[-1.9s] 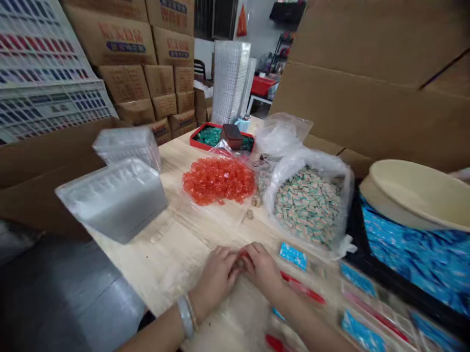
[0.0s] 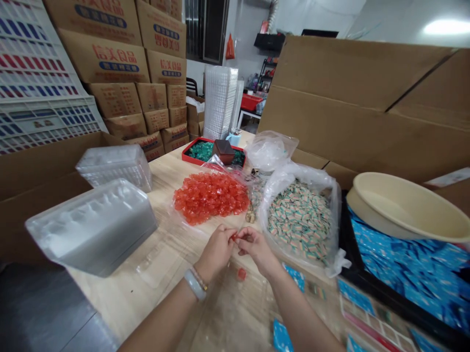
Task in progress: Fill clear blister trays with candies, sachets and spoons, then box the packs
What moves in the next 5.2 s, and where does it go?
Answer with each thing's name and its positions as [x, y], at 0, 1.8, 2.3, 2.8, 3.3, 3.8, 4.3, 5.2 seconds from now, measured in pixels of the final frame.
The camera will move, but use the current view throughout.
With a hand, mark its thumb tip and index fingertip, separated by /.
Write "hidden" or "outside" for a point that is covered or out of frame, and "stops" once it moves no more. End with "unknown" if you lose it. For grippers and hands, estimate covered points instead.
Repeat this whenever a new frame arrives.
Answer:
red square candy: [235, 238] [235, 287] [235, 285] stops
red square candy: hidden hidden hidden hidden hidden [230, 331] outside [229, 320]
left hand: [231, 240]/[243, 239] [228, 314]/[233, 306] unknown
right hand: [235, 240]/[241, 238] [242, 297]/[234, 285] unknown

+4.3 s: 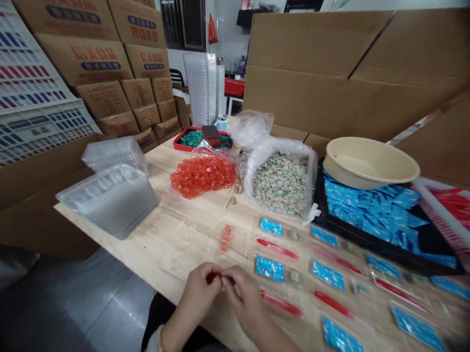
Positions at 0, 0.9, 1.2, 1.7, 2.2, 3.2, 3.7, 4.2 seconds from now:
red square candy: [218, 278] [222, 258] stops
red square candy: hidden hidden hidden [224, 192] [224, 206] [224, 249] [220, 263] [217, 270]
red square candy: hidden hidden hidden hidden [213, 204] [211, 249] [205, 263] [200, 261]
left hand: [223, 277]/[228, 275] [211, 275]/[221, 256] [212, 199]/[210, 204] [210, 193]/[214, 193] [225, 205]/[225, 202] [224, 251]/[226, 248] [216, 261]/[216, 261] [205, 264]/[208, 254]

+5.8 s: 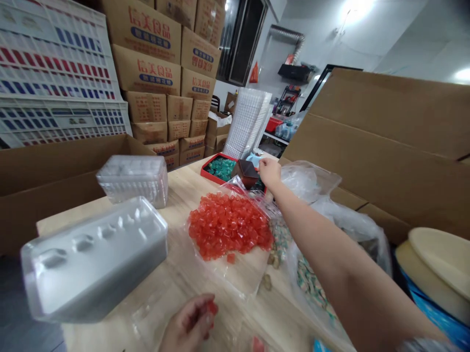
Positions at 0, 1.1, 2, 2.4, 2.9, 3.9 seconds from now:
right hand: [261, 166]/[255, 166] outside outside outside outside outside

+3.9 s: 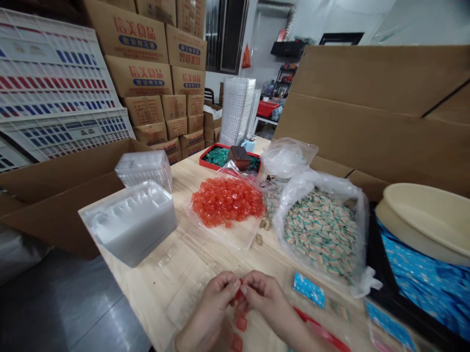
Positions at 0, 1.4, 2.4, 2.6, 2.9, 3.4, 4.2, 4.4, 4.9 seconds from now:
red square candy: [239, 290] [237, 240] [239, 250] [239, 253] [239, 254] [241, 260] [242, 253] [239, 255] [254, 231]
left hand: [242, 280]/[238, 296] [236, 236]/[238, 233] [240, 244]/[239, 242] [241, 248]/[241, 247] [241, 248]/[241, 249] [239, 256]/[248, 257] [243, 245]/[242, 252] [242, 245]/[239, 255] [239, 225]/[242, 224]
right hand: [239, 284]/[241, 294] [239, 242]/[240, 248] [238, 253]/[242, 259] [241, 258]/[243, 263] [244, 258]/[242, 260] [242, 257]/[244, 264] [239, 246]/[243, 255] [240, 252]/[245, 259] [251, 233]/[247, 227]

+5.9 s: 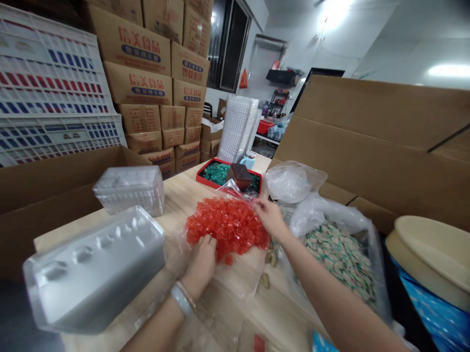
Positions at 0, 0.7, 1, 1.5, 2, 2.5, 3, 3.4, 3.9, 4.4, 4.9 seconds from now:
red square candy: hidden [233, 273] [240, 302] outside outside [206, 331] [211, 327] stops
red square candy: hidden hidden hidden hidden hidden hidden hidden [246, 272] [245, 290] [245, 315] outside
red square candy: hidden hidden hidden hidden hidden hidden hidden hidden [232, 292] [229, 326] outside
left hand: [215, 252]/[221, 250] [233, 277]/[236, 268] [239, 312]/[251, 296] outside outside outside outside/[205, 342] [233, 264]/[237, 266] [248, 294]/[251, 286] [242, 315]/[247, 307] outside
right hand: [254, 206]/[250, 206] [243, 280]/[235, 274] [250, 305]/[247, 314] outside outside [205, 332]/[212, 324] [224, 324]/[222, 302] [245, 269]/[239, 269] [250, 294]/[248, 292] [251, 324]/[252, 326] outside

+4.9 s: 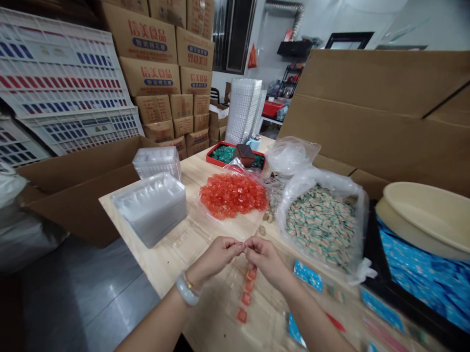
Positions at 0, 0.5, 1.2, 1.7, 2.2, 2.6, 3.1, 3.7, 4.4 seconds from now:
red square candy: [244, 246] [231, 280] [216, 256] stops
red square candy: [227, 258] [221, 282] [195, 267] [206, 272] [208, 289] [207, 284] [204, 267] [218, 266] [218, 260]
left hand: [246, 246]/[244, 259] [229, 274]/[228, 284] [197, 271]/[204, 259] [208, 276]/[211, 268] [206, 285]/[211, 282] [205, 284]/[209, 285] [198, 284]/[208, 263] [216, 266]/[219, 263] [236, 220]/[235, 220]
right hand: [243, 250]/[245, 253] [227, 281]/[224, 272] [215, 257]/[210, 259] [212, 276]/[209, 275] [214, 281]/[213, 287] [212, 282]/[211, 285] [209, 268]/[202, 266] [241, 237]/[238, 238] [242, 225]/[241, 222]

